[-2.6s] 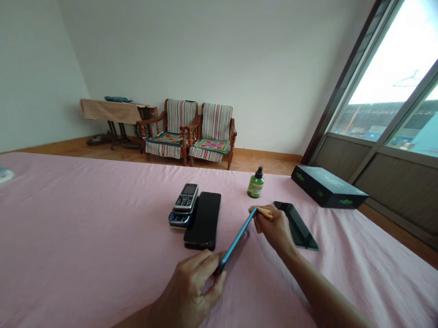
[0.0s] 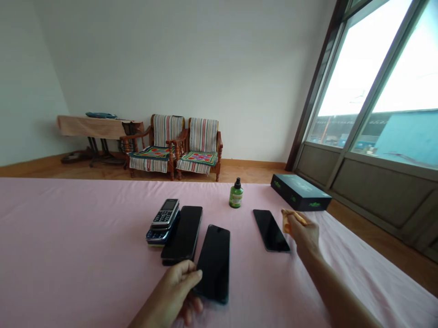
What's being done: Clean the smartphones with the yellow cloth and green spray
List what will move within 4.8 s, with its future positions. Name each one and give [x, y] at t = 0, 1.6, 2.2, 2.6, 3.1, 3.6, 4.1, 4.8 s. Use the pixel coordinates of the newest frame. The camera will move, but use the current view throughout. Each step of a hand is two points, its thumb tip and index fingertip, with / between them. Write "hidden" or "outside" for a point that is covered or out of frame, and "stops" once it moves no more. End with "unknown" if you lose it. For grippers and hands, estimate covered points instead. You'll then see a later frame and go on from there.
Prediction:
yellow cloth: [292, 219] hidden hidden hidden [286, 225] [261, 243] [257, 246] [261, 242]
black smartphone with silver edge: [183, 232] [183, 232] [183, 232] [183, 232] [183, 232] [187, 232] [188, 236] [228, 269]

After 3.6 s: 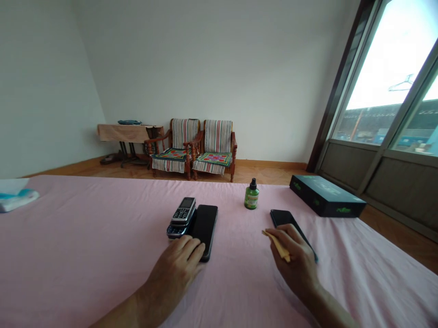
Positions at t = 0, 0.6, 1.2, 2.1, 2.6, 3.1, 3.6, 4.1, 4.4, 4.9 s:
yellow cloth: [279, 246] [275, 249] [279, 246] [250, 232] [242, 237] [241, 248] [242, 274] outside [259, 278] [258, 252]
black smartphone with silver edge: [203, 229] [204, 232] [243, 269] [245, 279] [247, 276] [246, 278] [244, 276] [243, 271] [244, 274] [244, 275]
left hand: [200, 261]/[209, 248] [198, 255]/[207, 244] [249, 308]/[257, 296] [233, 321]/[233, 315] [235, 320]/[232, 311] [233, 321]/[235, 311] [223, 321]/[231, 281] [218, 317]/[232, 273] [226, 321]/[238, 284] [230, 325]/[238, 287]
right hand: [275, 241]/[267, 232] [272, 246]/[261, 237] [276, 243]/[266, 234] [242, 230]/[243, 233] [247, 240]/[233, 236] [246, 250]/[228, 243] [252, 279]/[226, 268] outside/[226, 319] [252, 278]/[239, 275] [258, 250]/[242, 242]

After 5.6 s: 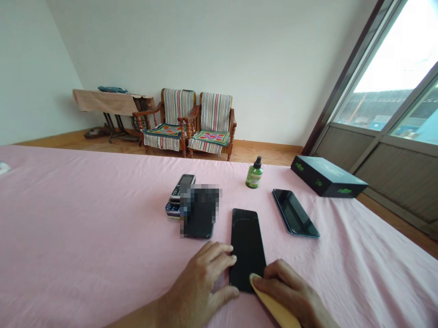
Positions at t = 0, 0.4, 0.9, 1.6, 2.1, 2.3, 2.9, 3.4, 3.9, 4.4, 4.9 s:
yellow cloth: [275, 305] [268, 226] [233, 223] [263, 216] [259, 219] [259, 231] [261, 212] [258, 225] [270, 273] [250, 216] [236, 221]
left hand: [234, 294]/[241, 263] [234, 293]/[241, 263] [240, 300]/[240, 267] [241, 299]/[241, 266] [238, 295]/[242, 267] [237, 295]/[242, 267] [241, 294]/[242, 266] [243, 297]/[244, 267] [237, 296]/[243, 266] [231, 290]/[239, 273] [232, 294]/[238, 275]
right hand: [265, 323]/[250, 286] [267, 228]/[253, 222] [242, 225]/[226, 225] [265, 218]/[252, 215] [265, 225]/[255, 227] [267, 238]/[256, 240] [267, 217]/[256, 220] [264, 231]/[253, 230] [282, 289]/[260, 274] [252, 217]/[241, 217] [242, 221]/[229, 224]

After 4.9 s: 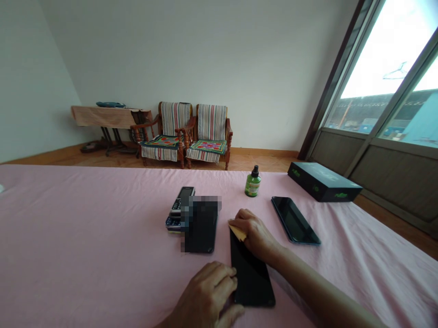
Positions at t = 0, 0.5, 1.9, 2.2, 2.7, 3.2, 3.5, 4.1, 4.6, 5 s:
yellow cloth: [238, 232] [246, 274] [248, 220] [250, 240] [278, 317] [256, 279] [264, 262] [275, 232] [268, 232] [259, 243]
black smartphone with silver edge: [250, 264] [247, 257] [251, 262] [251, 262] [248, 258] [246, 254] [245, 252] [237, 247] [234, 241] [232, 241]
left hand: [238, 311]/[243, 291] [224, 307]/[236, 274] [237, 307]/[242, 279] [237, 308]/[243, 278] [236, 305]/[235, 283] [242, 309]/[241, 292] [245, 305]/[243, 277] [214, 263]/[224, 256] [206, 252]/[215, 248] [204, 251]/[215, 247]
right hand: [244, 232]/[231, 236] [247, 272]/[232, 275] [250, 221]/[239, 219] [248, 238]/[235, 234] [259, 316]/[248, 307] [245, 277]/[237, 272] [249, 258]/[244, 255] [268, 233]/[257, 224] [276, 237]/[256, 217] [267, 242]/[247, 220]

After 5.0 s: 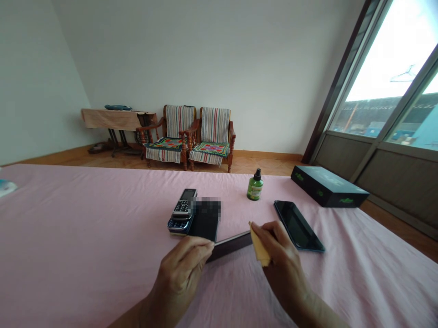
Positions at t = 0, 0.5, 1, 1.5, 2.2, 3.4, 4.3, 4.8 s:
yellow cloth: [260, 247] [230, 262] [275, 229] [239, 270] [246, 254] [249, 254] [259, 240] [241, 263]
left hand: [205, 254]/[216, 250] [205, 251]/[215, 248] [207, 247]/[215, 246] [205, 250]/[209, 237] [206, 250]/[215, 244] [209, 250]/[215, 241] [210, 248]/[218, 246] [210, 248]/[216, 242]
right hand: [268, 246]/[249, 224] [240, 252]/[222, 233] [278, 230]/[265, 215] [244, 257]/[225, 238] [257, 252]/[236, 228] [254, 246]/[238, 228] [263, 238]/[248, 219] [244, 254]/[229, 237]

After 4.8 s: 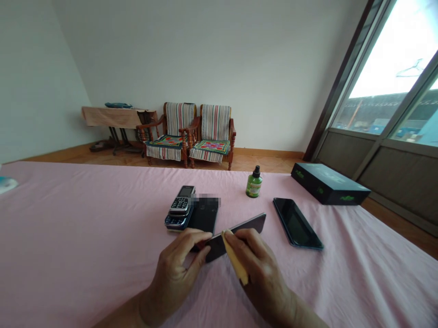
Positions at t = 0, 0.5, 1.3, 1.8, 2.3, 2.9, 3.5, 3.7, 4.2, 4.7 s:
yellow cloth: [236, 261] [231, 263] [233, 263] [228, 268] [229, 268] [228, 268] [239, 259] [251, 247] [250, 249] [262, 237]
right hand: [240, 251]/[224, 234] [237, 252]/[219, 239] [235, 251]/[218, 243] [233, 254]/[215, 245] [231, 255]/[213, 247] [229, 255]/[212, 246] [238, 247]/[223, 239] [252, 240]/[237, 230] [250, 242]/[235, 233] [260, 233]/[247, 222]

